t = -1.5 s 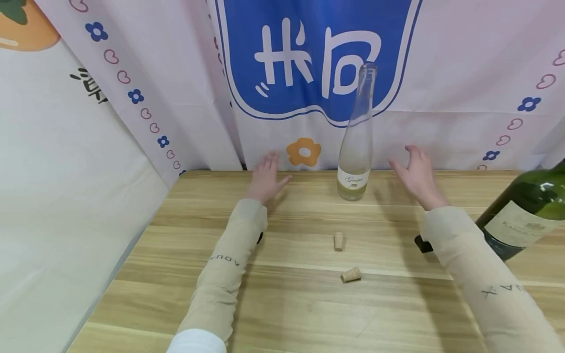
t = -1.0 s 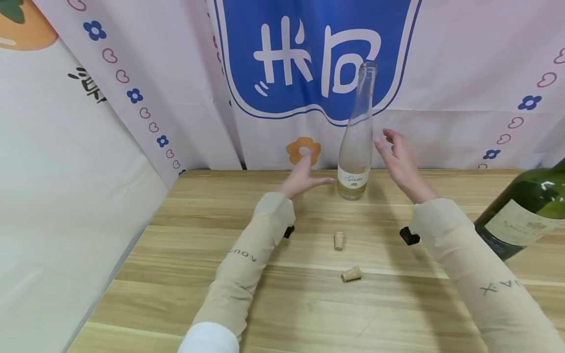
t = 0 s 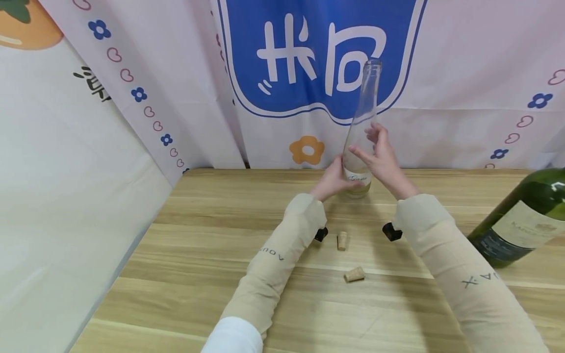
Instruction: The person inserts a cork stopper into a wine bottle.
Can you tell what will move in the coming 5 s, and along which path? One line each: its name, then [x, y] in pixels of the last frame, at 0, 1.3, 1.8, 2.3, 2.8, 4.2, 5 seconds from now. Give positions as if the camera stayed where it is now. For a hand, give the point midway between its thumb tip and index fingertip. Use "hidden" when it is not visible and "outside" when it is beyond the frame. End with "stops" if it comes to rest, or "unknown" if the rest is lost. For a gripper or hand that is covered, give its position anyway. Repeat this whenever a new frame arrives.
clear glass bottle: [360, 142] [387, 139] [395, 165] [394, 206] [387, 248] [381, 260] [381, 259]
left hand: [347, 169] [366, 181] [367, 214] [364, 253] [363, 278] [342, 264] [337, 233]
right hand: [353, 133] [370, 142] [369, 159] [359, 204] [353, 238] [350, 250] [351, 249]

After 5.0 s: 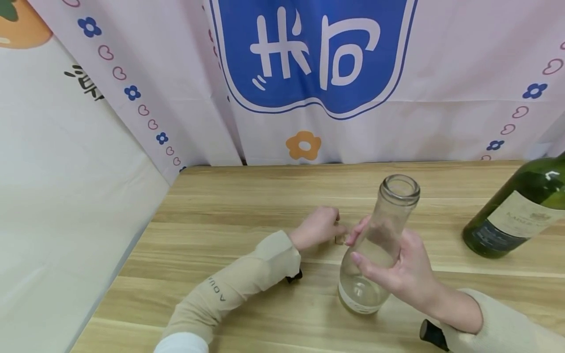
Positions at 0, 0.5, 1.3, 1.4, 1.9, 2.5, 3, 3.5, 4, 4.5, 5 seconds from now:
cork stopper: [339, 238] [341, 232] [344, 225] [344, 218] [351, 200] [362, 181] [368, 153] [392, 141] [407, 161] [410, 175] [406, 181]
left hand: [334, 229] [338, 234] [336, 225] [339, 220] [349, 200] [359, 183] [365, 159] [375, 147] [403, 165] [404, 180] [398, 185]

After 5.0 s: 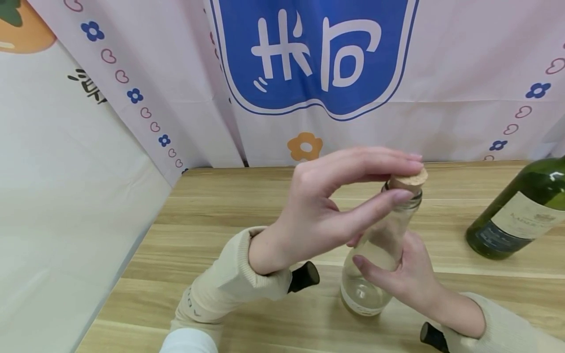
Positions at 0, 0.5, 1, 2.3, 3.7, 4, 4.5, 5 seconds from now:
clear glass bottle: [379, 254] [378, 255] [378, 255] [378, 254] [381, 162] [367, 132] [360, 120] [353, 128]
cork stopper: [408, 182] [408, 183] [407, 181] [407, 181] [419, 33] [397, 13] [377, 10] [364, 44]
left hand: [400, 186] [401, 188] [392, 185] [360, 280] [364, 203] [356, 175] [352, 148] [344, 150]
right hand: [347, 245] [347, 246] [346, 243] [346, 246] [353, 150] [347, 140] [346, 123] [340, 130]

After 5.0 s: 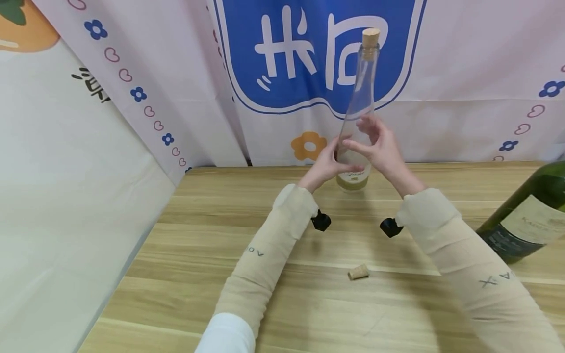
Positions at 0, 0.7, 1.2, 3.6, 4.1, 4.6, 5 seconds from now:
green wine bottle: [532, 208] [532, 208] [532, 208] [550, 207] [547, 208] [530, 189] [495, 182]
cork stopper: [370, 41] [364, 52] stops
left hand: [349, 150] [347, 156] [336, 190] [503, 224] [510, 230] [491, 214] [457, 214]
right hand: [344, 129] [346, 134] [361, 178] unknown

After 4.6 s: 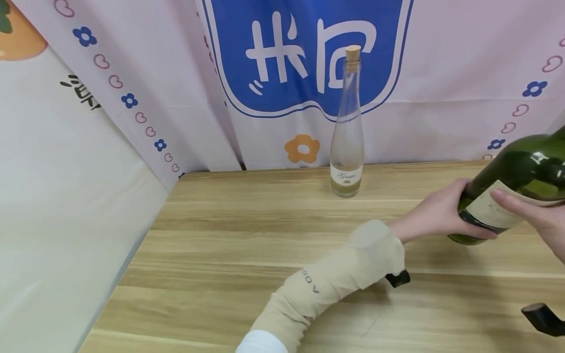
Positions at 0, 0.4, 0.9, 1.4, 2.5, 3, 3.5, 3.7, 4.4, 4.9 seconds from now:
green wine bottle: [514, 186] [480, 180] [436, 200] [417, 230] [411, 241] stops
cork stopper: [354, 273] [354, 273] [354, 273] hidden hidden [361, 274] [361, 250] [363, 232] [396, 176] [435, 141]
left hand: [479, 211] [447, 213] [412, 233] [397, 258] [367, 271] [349, 274] [355, 248] [359, 233] [394, 177] [430, 147]

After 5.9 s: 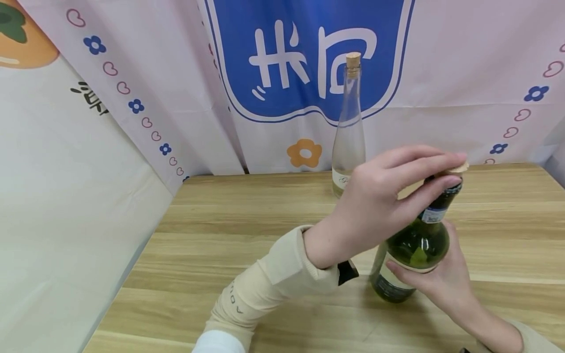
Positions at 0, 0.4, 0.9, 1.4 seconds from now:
left hand: [451, 174] [453, 173] [394, 219] [388, 259]

